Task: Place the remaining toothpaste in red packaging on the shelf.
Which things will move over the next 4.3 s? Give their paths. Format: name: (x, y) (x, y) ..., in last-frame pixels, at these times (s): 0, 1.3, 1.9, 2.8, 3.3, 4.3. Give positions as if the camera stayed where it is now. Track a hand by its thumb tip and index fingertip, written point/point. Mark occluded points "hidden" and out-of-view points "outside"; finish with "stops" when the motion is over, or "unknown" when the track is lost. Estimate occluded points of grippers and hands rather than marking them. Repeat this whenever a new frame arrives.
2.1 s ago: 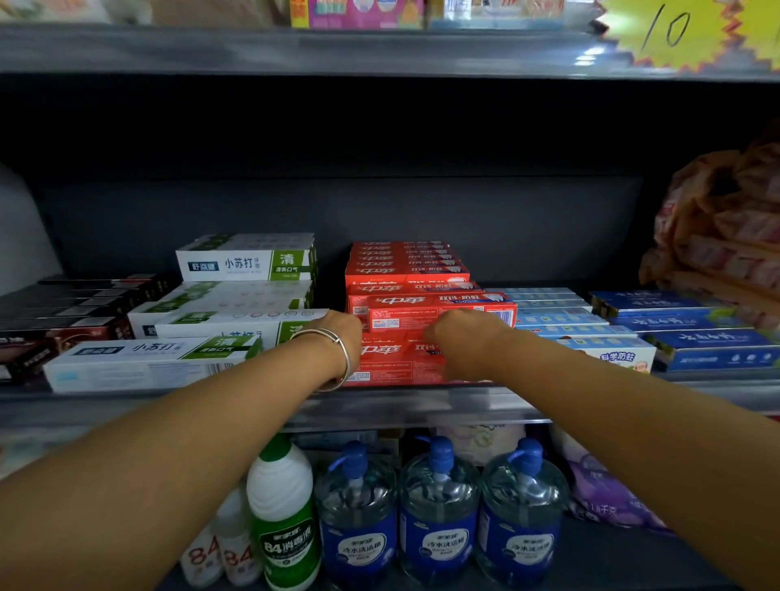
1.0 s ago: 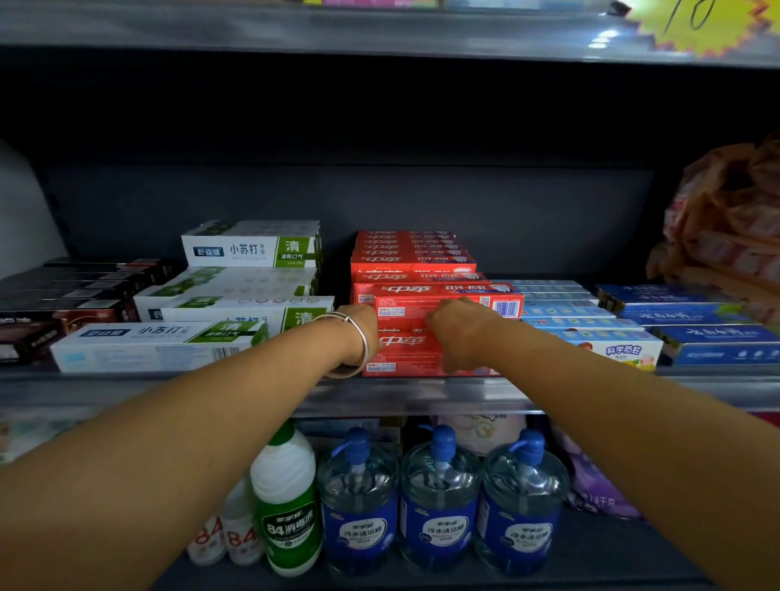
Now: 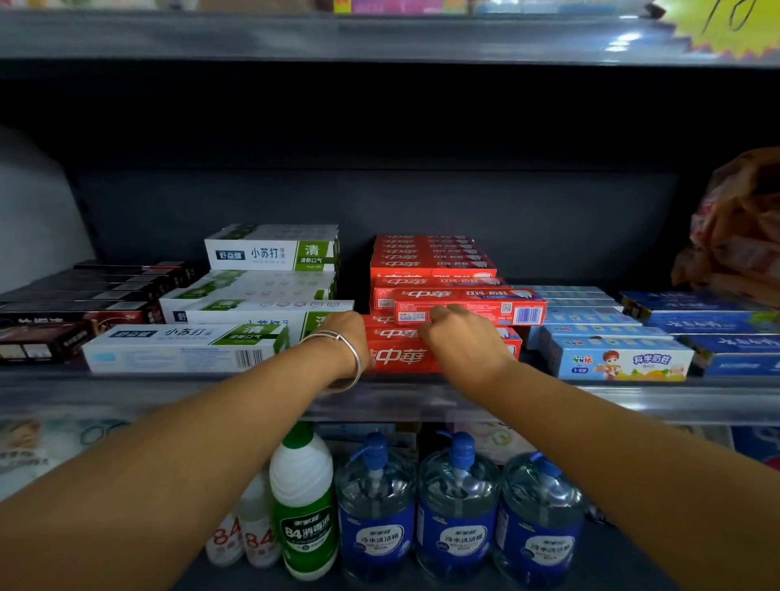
left hand: (380, 358)/(367, 343) (389, 295)/(383, 278) (385, 300)/(382, 278) (374, 308)/(367, 263) (374, 298)/(365, 267) (366, 298)/(363, 291)
right hand: (437, 341)/(421, 322) (441, 274)/(427, 270) (428, 282)/(411, 277) (411, 282)/(405, 268) (415, 275)/(399, 263) (424, 316)/(424, 303)

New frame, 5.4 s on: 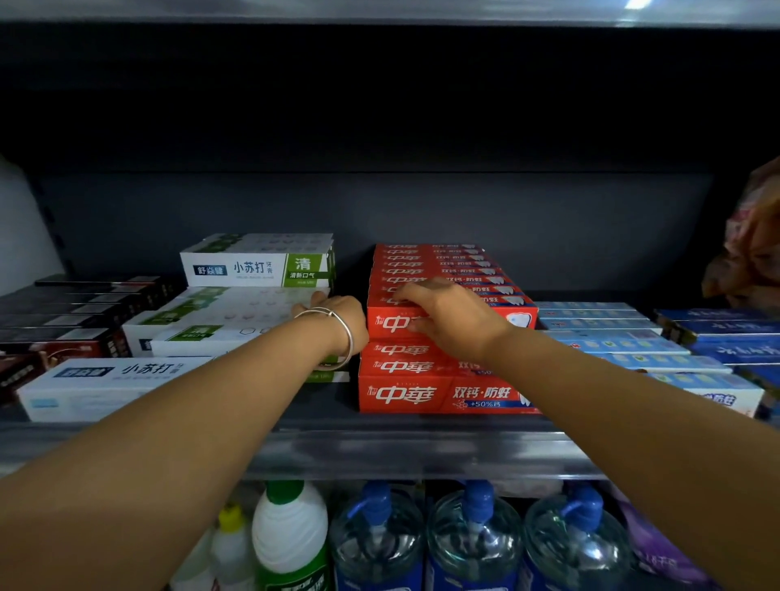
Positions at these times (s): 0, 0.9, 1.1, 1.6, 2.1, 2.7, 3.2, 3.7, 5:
left hand: (357, 330)/(357, 334) (357, 358)/(358, 350) (360, 360)/(361, 353) (362, 362)/(363, 356) (448, 338)/(455, 324) (578, 373)/(578, 357) (564, 340)/(557, 333) (558, 357)/(545, 344) (546, 344)/(540, 332)
right hand: (407, 320)/(388, 287) (428, 386)/(423, 356) (429, 388)/(422, 354) (432, 385)/(425, 354) (502, 373)/(496, 357) (689, 360)/(655, 352) (665, 322)/(638, 323) (651, 322)/(621, 333) (688, 340)/(659, 337)

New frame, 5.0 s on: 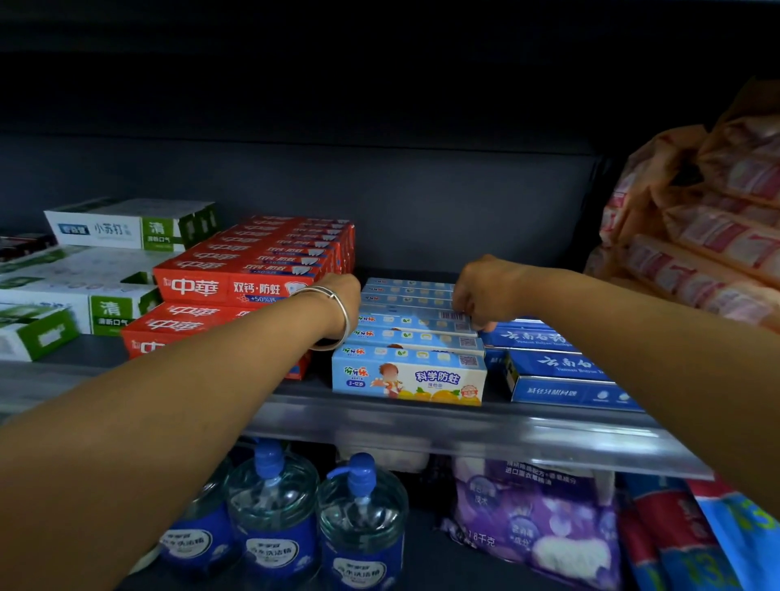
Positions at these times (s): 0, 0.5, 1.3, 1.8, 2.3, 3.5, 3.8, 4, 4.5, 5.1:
light blue children's toothpaste box: (412, 314) (413, 315) (407, 304) (411, 246) (410, 248) (412, 300) (416, 309) stops
left hand: (343, 317)/(355, 307) (347, 315)/(350, 309) (346, 274)/(360, 275) (413, 279)/(405, 268) (413, 269)/(383, 255) (351, 287)/(355, 292) (348, 298)/(356, 303) (348, 304)/(353, 309) (346, 311)/(350, 307) (348, 319)/(353, 317)
right hand: (479, 323)/(462, 319) (470, 314)/(461, 314) (414, 315)/(430, 301) (417, 253)/(423, 258) (422, 244)/(424, 245) (405, 295)/(400, 281) (402, 304)/(401, 289) (395, 310)/(403, 306) (388, 318)/(388, 306) (383, 364)/(385, 328)

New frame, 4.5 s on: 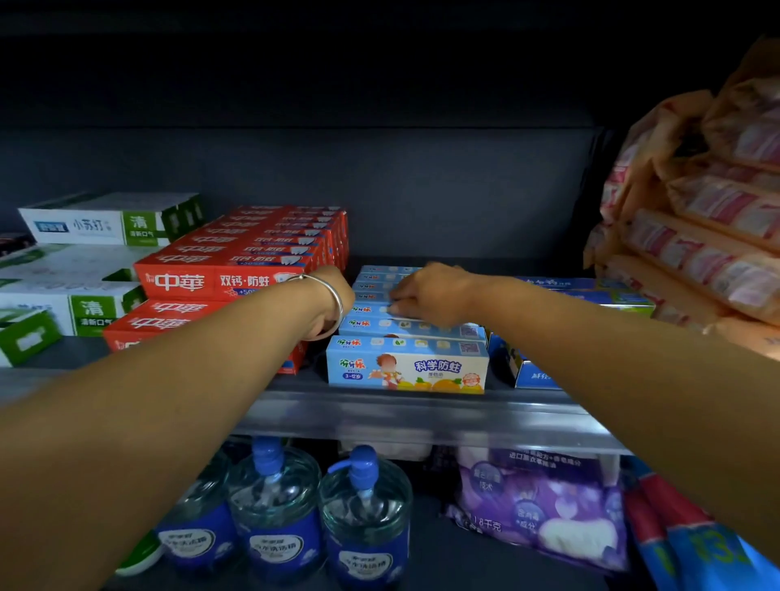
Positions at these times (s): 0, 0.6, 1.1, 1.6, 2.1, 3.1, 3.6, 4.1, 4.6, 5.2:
dark blue toothpaste box: (578, 326) (578, 326) (578, 326) (578, 326) (578, 326) (620, 325) (607, 331) (593, 335) (580, 334) (578, 319)
dark blue toothpaste box: (545, 373) (545, 373) (545, 373) (545, 373) (545, 373) (545, 373) (545, 373) (545, 373) (545, 373) (607, 372)
left hand: (340, 301)/(345, 296) (343, 309)/(347, 307) (342, 302)/(346, 293) (355, 298)/(376, 293) (358, 288)/(358, 277) (503, 336)/(494, 303) (501, 319)/(501, 296) (502, 337)/(490, 286) (504, 332)/(490, 297) (493, 320)/(491, 283)
right hand: (384, 306)/(384, 294) (380, 354)/(381, 317) (377, 362)/(382, 298) (376, 359)/(385, 293) (382, 363)/(390, 292) (589, 329)/(569, 307) (584, 329)/(580, 306) (595, 319)/(580, 298) (589, 322)/(562, 296) (590, 382)/(569, 344)

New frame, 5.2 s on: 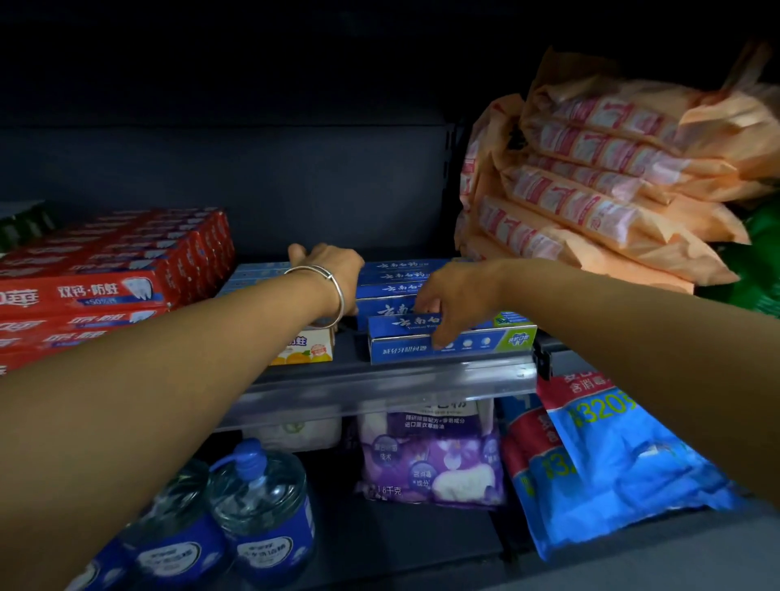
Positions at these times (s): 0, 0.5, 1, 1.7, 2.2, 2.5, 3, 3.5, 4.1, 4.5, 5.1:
dark blue toothpaste box: (451, 336) (422, 322) (432, 326) (429, 324) (438, 315) (438, 315) (438, 315) (438, 315) hidden hidden hidden
left hand: (356, 303)/(355, 270) (345, 298)/(357, 278) (367, 323)/(353, 295) (368, 322)/(359, 305) (340, 297)/(347, 269) (221, 354)/(231, 311) outside outside outside outside outside
right hand: (428, 346)/(420, 316) (409, 337)/(394, 293) (421, 304)/(398, 290) (419, 305)/(396, 283) (370, 317)/(363, 297) (280, 383)/(282, 348) outside outside outside outside outside

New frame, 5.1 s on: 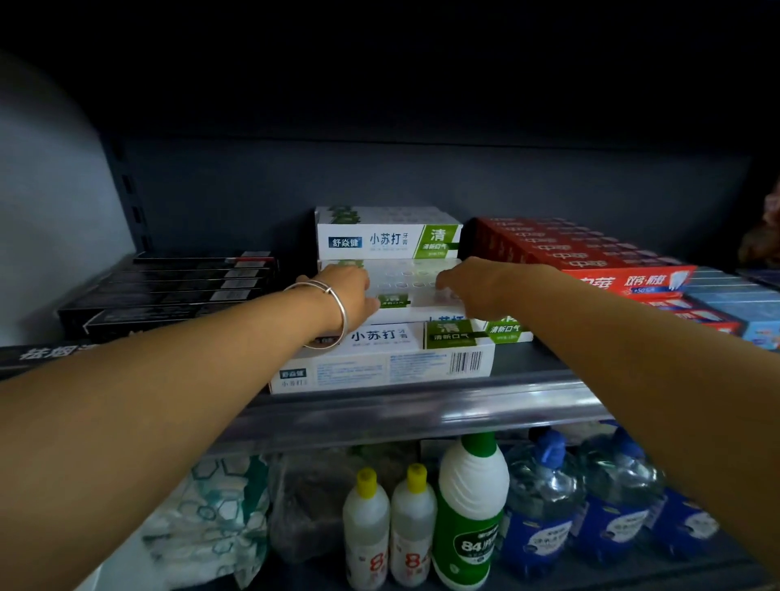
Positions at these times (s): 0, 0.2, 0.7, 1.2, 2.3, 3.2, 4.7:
white and green toothpaste box: (448, 312) (448, 312) (441, 314) (406, 313) (404, 313) (403, 312) (406, 319)
left hand: (378, 292)/(363, 287) (380, 296)/(362, 307) (361, 312)/(351, 300) (320, 313)/(313, 313) (337, 325)/(323, 299) (331, 327)/(328, 300) (322, 375)/(294, 331)
right hand: (464, 305)/(435, 286) (468, 302)/(436, 285) (462, 303)/(427, 283) (426, 296)/(407, 285) (408, 299)/(388, 291) (392, 305)/(372, 295) (405, 353)/(386, 306)

